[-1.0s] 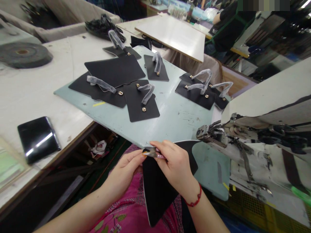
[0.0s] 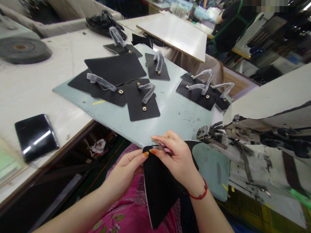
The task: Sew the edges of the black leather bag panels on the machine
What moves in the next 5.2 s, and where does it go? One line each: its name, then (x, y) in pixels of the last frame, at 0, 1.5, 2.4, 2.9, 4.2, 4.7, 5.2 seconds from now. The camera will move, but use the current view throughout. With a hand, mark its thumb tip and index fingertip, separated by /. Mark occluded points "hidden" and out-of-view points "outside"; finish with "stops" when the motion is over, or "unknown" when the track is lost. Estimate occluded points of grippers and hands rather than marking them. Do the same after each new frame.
pink thread snips: (161, 148) (146, 185) (161, 148) (168, 146) (194, 142) (150, 159) (188, 144)
black leather panel with wrapped handle: (164, 181) (170, 163) (161, 182) (161, 180) (164, 181) (162, 188) (163, 181)
left hand: (150, 154)/(155, 152) (147, 155)/(145, 156) (147, 155)/(143, 154) (148, 151)/(151, 149) (151, 156)/(153, 157) (151, 157)/(156, 153) (150, 153)/(153, 153)
right hand: (155, 148)/(151, 141) (144, 175)/(141, 179) (163, 152)/(163, 149) (167, 149)/(166, 146) (194, 138)/(184, 139) (157, 152)/(151, 153) (179, 141)/(182, 150)

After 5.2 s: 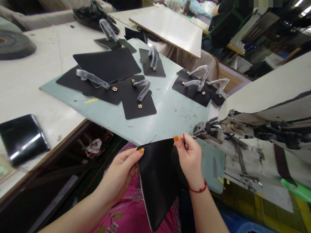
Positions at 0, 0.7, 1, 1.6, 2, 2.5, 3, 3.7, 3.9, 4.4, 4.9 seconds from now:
pink thread snips: (185, 140) (158, 142) (159, 140) (164, 137) (162, 139) (182, 132) (159, 143) (155, 142) (156, 140) (152, 145) (169, 129)
left hand: (146, 151)/(150, 150) (147, 148)/(150, 144) (146, 147)/(150, 143) (147, 146)/(151, 143) (147, 147)/(151, 143) (146, 150)/(149, 147) (147, 148)/(150, 145) stops
right hand: (176, 137)/(179, 147) (156, 144)/(159, 142) (157, 142)/(159, 140) (161, 140)/(162, 136) (159, 143)/(161, 140) (184, 128)/(179, 130) (158, 145)/(159, 143) (155, 144)/(158, 143) (158, 139)/(159, 141) (149, 143)/(146, 146) (161, 129)/(157, 125)

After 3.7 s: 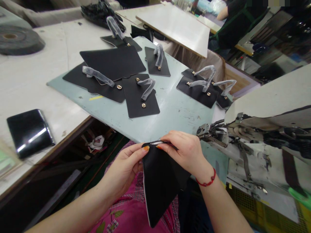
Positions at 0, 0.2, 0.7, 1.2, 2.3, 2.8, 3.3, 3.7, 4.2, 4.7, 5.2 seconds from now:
pink thread snips: (158, 142) (159, 140) (155, 145) (173, 130) (150, 161) (182, 139) (161, 164) (154, 160) (162, 164) (156, 167) (189, 138)
black leather panel with wrapped handle: (163, 178) (163, 178) (164, 182) (165, 176) (163, 189) (163, 177) (162, 187) (163, 188) (163, 188) (163, 192) (165, 180)
left hand: (151, 148)/(154, 144) (151, 148)/(154, 144) (148, 150)/(152, 144) (149, 149)/(154, 145) (149, 154)/(153, 149) (148, 150)/(152, 146) (148, 152)/(153, 150) (151, 158)/(152, 167) (148, 154)/(153, 150) (151, 158)/(155, 166) (149, 154)/(152, 147)
right hand: (158, 144)/(161, 144) (161, 140)/(162, 141) (152, 143)/(148, 146) (164, 129)/(161, 125) (154, 147)/(153, 149) (176, 136)/(180, 147) (160, 150)/(155, 144) (164, 149)/(161, 146) (162, 150)/(155, 144) (162, 151)/(160, 151) (179, 136)/(176, 141)

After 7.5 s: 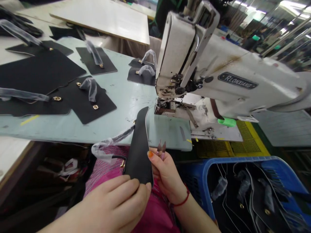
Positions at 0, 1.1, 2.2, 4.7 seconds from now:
pink thread snips: (161, 151) (157, 154) (173, 133) (178, 127)
black leather panel with wrapped handle: (139, 149) (132, 152) (130, 98) (134, 99)
black leather panel with wrapped handle: (88, 100) (88, 100) (88, 100) (147, 151)
left hand: (140, 204)/(155, 196) (118, 159)/(127, 152) (124, 101)/(117, 94) (111, 180)/(120, 148)
right hand: (148, 152)/(150, 159) (142, 156)/(140, 156) (175, 134)/(173, 128) (158, 144)/(153, 153)

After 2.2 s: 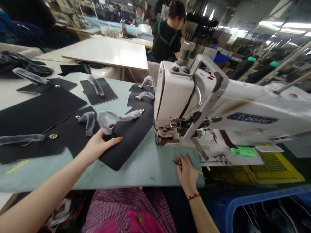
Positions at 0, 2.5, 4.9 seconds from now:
pink thread snips: (178, 163) (183, 156) (183, 156)
black leather panel with wrapped handle: (82, 131) (147, 208) (105, 195)
plain black lining panel: (39, 113) (39, 113) outside
left hand: (120, 137)/(113, 127) outside/(106, 230) outside/(68, 222)
right hand: (180, 164)/(178, 156) (159, 224)/(154, 231) outside/(138, 231)

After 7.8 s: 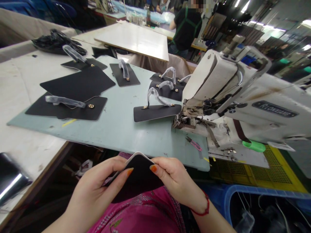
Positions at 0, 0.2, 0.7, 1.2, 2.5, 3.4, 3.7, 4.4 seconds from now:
black leather panel with wrapped handle: (138, 155) (140, 157) (141, 164) (140, 164) (140, 146) (165, 113) (167, 118) (167, 119)
left hand: (130, 171)/(132, 171) (132, 172)/(133, 175) (136, 174)/(140, 176) (136, 176)/(138, 180) (149, 190)/(155, 180) (169, 121)/(163, 117) unknown
right hand: (149, 167)/(145, 176) (148, 167)/(140, 171) (143, 166)/(135, 161) (143, 166)/(134, 162) (168, 167)/(154, 160) (175, 131)/(170, 139) (178, 123)/(170, 130) (178, 122)/(171, 129)

